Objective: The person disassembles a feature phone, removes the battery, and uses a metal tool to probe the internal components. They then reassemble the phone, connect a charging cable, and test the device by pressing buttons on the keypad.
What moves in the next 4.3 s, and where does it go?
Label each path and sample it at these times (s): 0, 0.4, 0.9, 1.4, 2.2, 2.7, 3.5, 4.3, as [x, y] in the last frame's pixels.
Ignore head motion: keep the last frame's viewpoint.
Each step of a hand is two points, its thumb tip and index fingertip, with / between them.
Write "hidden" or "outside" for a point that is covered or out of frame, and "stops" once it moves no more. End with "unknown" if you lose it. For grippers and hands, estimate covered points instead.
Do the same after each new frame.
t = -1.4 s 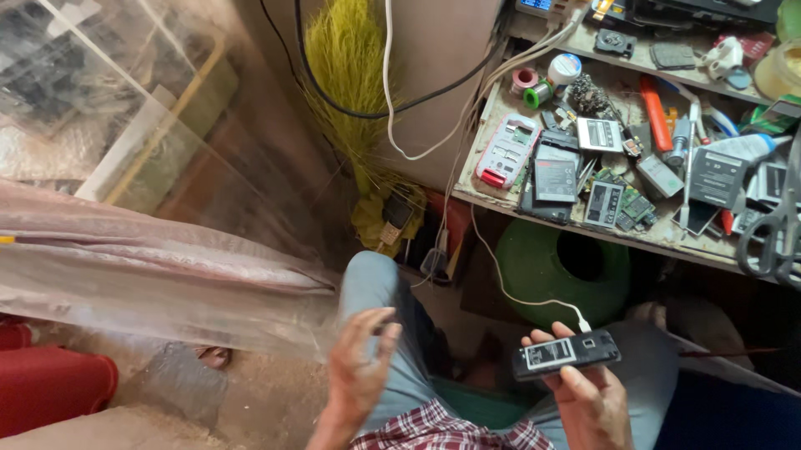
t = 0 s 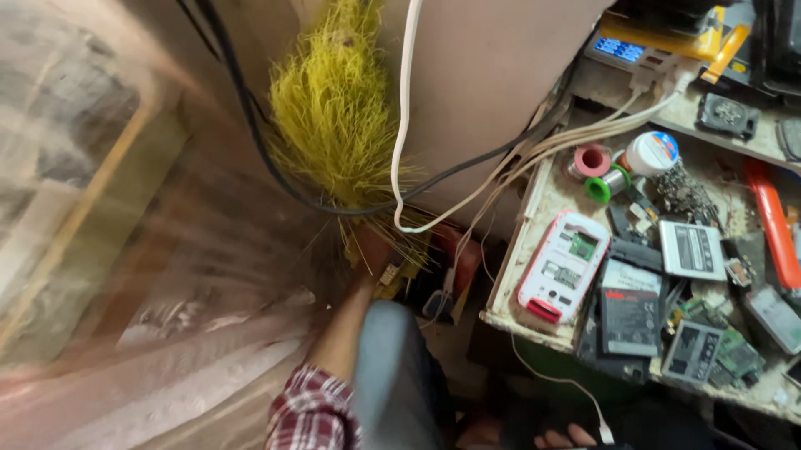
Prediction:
dark phone back cover: hidden [324, 355] outside outside outside outside outside hidden
white charging cable: [546, 376] [494, 374] [536, 435] outside [538, 449] outside outside outside
left hand: [394, 237]/[381, 228] [320, 344]/[316, 340] outside outside outside outside outside outside
right hand: [583, 441]/[552, 409] outside/[551, 435] outside outside outside outside outside outside

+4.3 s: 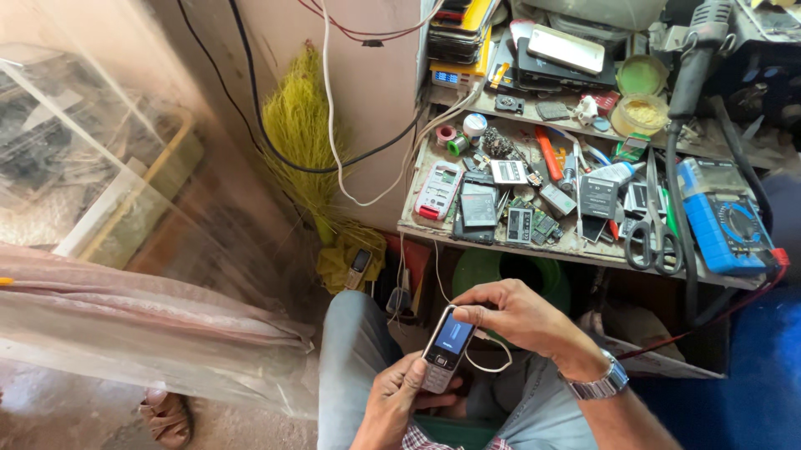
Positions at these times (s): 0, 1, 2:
left hand: [421, 359]/[443, 354] [426, 344]/[437, 342] [415, 389]/[408, 366]

